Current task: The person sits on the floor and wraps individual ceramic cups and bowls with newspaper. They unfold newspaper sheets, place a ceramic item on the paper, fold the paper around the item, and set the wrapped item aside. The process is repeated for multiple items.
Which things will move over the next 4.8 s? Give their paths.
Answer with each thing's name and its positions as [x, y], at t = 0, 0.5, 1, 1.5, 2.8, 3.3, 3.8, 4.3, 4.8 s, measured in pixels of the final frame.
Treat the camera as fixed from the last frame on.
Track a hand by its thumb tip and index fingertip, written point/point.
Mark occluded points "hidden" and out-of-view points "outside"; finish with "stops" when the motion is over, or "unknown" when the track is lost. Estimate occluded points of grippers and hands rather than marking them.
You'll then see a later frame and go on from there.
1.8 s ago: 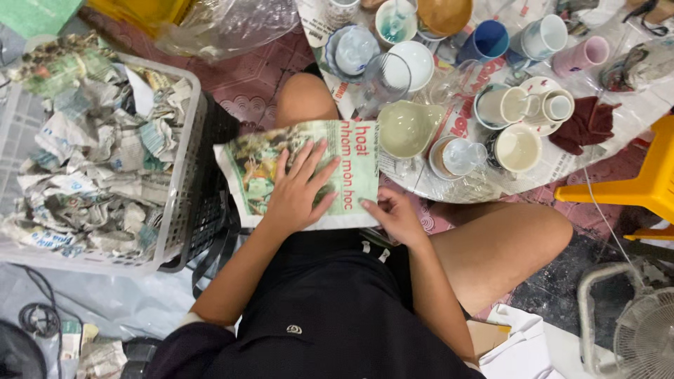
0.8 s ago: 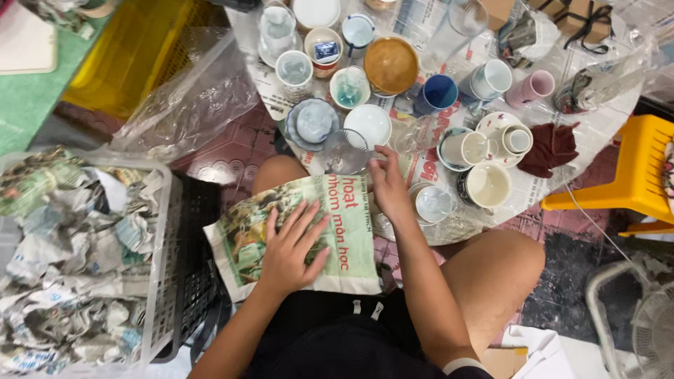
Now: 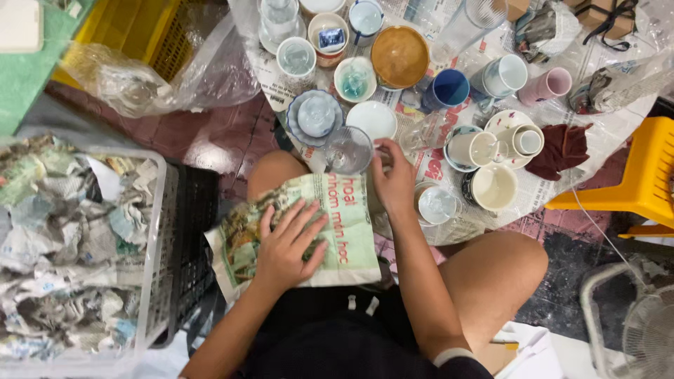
green printed newspaper sheet: [295, 234] [271, 250] [284, 246] [283, 260] [296, 259] [297, 250] [271, 278] [273, 278] [277, 281]
small white ceramic dish: [372, 123] [402, 120] [310, 225] [288, 233] [280, 271] [282, 267] hidden hidden hidden
left hand: [325, 240]/[324, 215] [303, 256]/[303, 240] [318, 283]/[316, 262] [264, 281]/[248, 283] [295, 319]/[285, 284] [291, 314]/[286, 282] [266, 304]/[256, 280] [270, 260]/[262, 233] [266, 267]/[276, 257]
right hand: [375, 154]/[378, 140] [409, 155]/[409, 143] [349, 244]/[340, 242] [310, 238]/[310, 232] [327, 239]/[338, 216] [318, 229]/[313, 214] [289, 305]/[278, 274] [288, 313]/[280, 273] [288, 312]/[281, 275]

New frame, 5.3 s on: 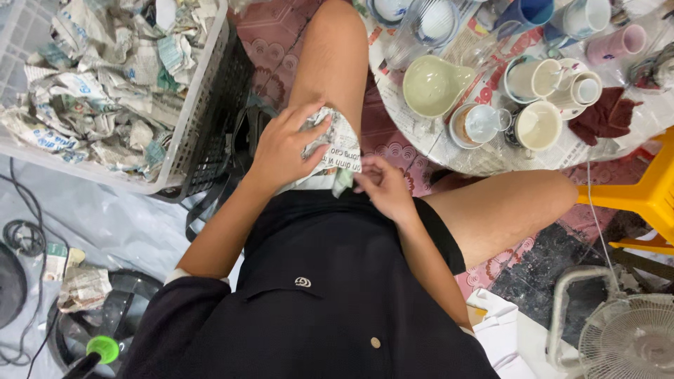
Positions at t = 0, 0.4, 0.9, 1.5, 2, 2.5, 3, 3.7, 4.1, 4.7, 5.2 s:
green printed newspaper sheet: [331, 149] [325, 146] [323, 150] [316, 156] [325, 151] [326, 140] [327, 139] [323, 138] [324, 142] [315, 140] [289, 147]
left hand: [325, 147]/[327, 121] [326, 152]/[333, 124] [313, 156]/[324, 135] [283, 148]/[296, 133] [306, 173]/[319, 163] [325, 155]/[319, 151] [322, 149]/[318, 132] [315, 170]/[316, 141] [315, 163]/[331, 132] [317, 165]/[320, 143] [283, 154]/[273, 156]
right hand: [356, 173]/[361, 162] [344, 152]/[343, 152] [330, 205]/[319, 153] [322, 171]/[319, 153] [332, 159]/[325, 153] [332, 164]/[339, 151] [336, 173]/[329, 144] [338, 177]/[323, 149] [330, 172]/[319, 154] [326, 167]/[328, 147] [301, 157]/[300, 135]

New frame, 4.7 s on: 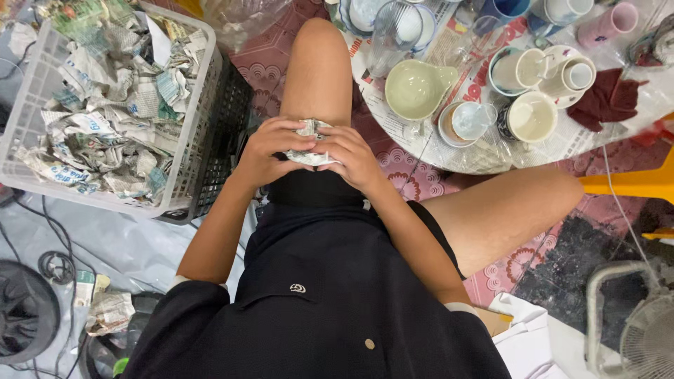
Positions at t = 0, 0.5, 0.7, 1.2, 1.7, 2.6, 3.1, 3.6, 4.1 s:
green printed newspaper sheet: [310, 143] [283, 151] [251, 190] [259, 186] [312, 139] outside [650, 29] [670, 6] [670, 6]
left hand: [310, 167]/[310, 145] [275, 159]/[267, 161] [246, 201]/[234, 195] [235, 212]/[236, 197] [281, 144]/[291, 133] [571, 126]/[598, 107] [553, 120]/[567, 109] [549, 126]/[578, 110] [541, 160]/[593, 97]
right hand: [320, 169]/[321, 150] [293, 160]/[289, 139] [262, 204]/[249, 177] [283, 193]/[282, 184] [342, 148]/[340, 139] outside [672, 38]/[666, 41] outside outside

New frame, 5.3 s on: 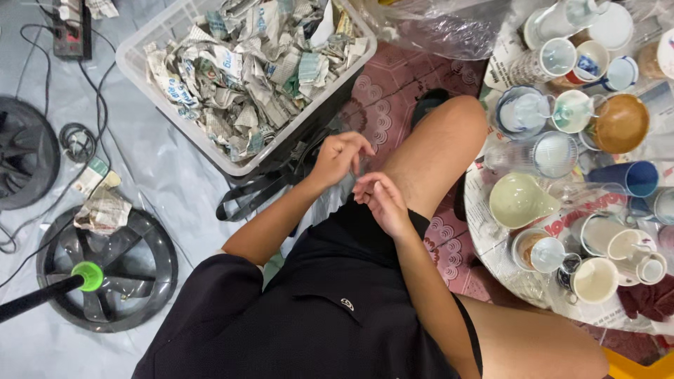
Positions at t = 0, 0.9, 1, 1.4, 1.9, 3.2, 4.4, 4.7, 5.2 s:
newspaper sheet with blue patch and red headline: [312, 68] [318, 71] [322, 73] [323, 65] [319, 51] [505, 254] [518, 249] [510, 242] [533, 244]
left hand: [358, 142]/[362, 161] [311, 87]/[309, 72] [314, 92]/[321, 64] [314, 74]/[317, 60] [300, 53]/[301, 48] [499, 243]/[522, 224] [502, 250]/[500, 232] [493, 234]/[491, 231] [493, 233]/[503, 231]
right hand: [380, 184]/[364, 181] [368, 193]/[357, 187] [366, 194]/[356, 188] [365, 195]/[354, 188] [362, 196]/[351, 189] [507, 260]/[522, 254] [503, 248]/[504, 247] [509, 252]/[514, 242] [512, 256]/[561, 265]

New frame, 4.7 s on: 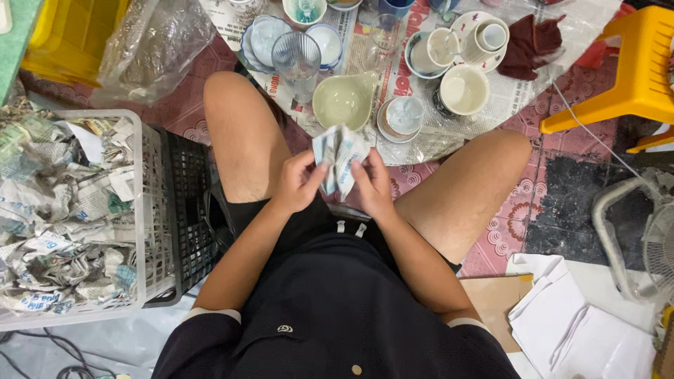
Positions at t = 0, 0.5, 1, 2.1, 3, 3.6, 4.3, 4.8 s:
newspaper sheet with blue patch and red headline: [340, 159] [339, 151] [321, 149] [313, 167] [323, 199] [305, 191] [243, 186] [248, 182]
left hand: [326, 166]/[327, 163] [316, 170]/[320, 162] [307, 160]/[310, 159] [278, 141]/[289, 137] [307, 157]/[296, 152] [273, 188]/[275, 179] [243, 209]/[231, 200] [296, 196]/[290, 159]
right hand: [354, 162]/[352, 150] [347, 169]/[376, 140] [356, 173]/[358, 166] [342, 172]/[345, 166] [343, 184]/[346, 184] [349, 167]/[345, 169] [325, 154]/[327, 155] [348, 131]/[341, 122]

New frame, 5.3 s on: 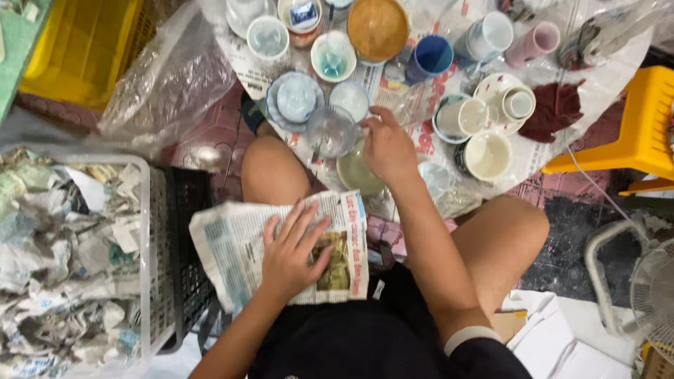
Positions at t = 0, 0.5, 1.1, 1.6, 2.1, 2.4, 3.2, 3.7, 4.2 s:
newspaper sheet with blue patch and red headline: [282, 251] [298, 249] [291, 259] [282, 259] [269, 249] [265, 254] [299, 251] [280, 265] [281, 277]
small blue and white ceramic cup: [349, 102] [357, 99] [367, 87] [327, 173] [280, 250] [280, 255] [283, 263] hidden hidden
left hand: [330, 247]/[327, 220] [332, 246]/[334, 225] [329, 248]/[331, 233] [320, 259]/[321, 253] [214, 280]/[185, 274] [201, 248]/[200, 242] [282, 290]/[268, 268] [276, 283]/[263, 263] [280, 260]/[293, 238]
right hand: [372, 134]/[362, 125] [348, 142]/[347, 130] [370, 115]/[359, 107] [341, 205]/[354, 176] [293, 272]/[289, 268] [296, 274]/[291, 272] [330, 235]/[333, 211] [288, 286]/[282, 277] [298, 292]/[289, 282]

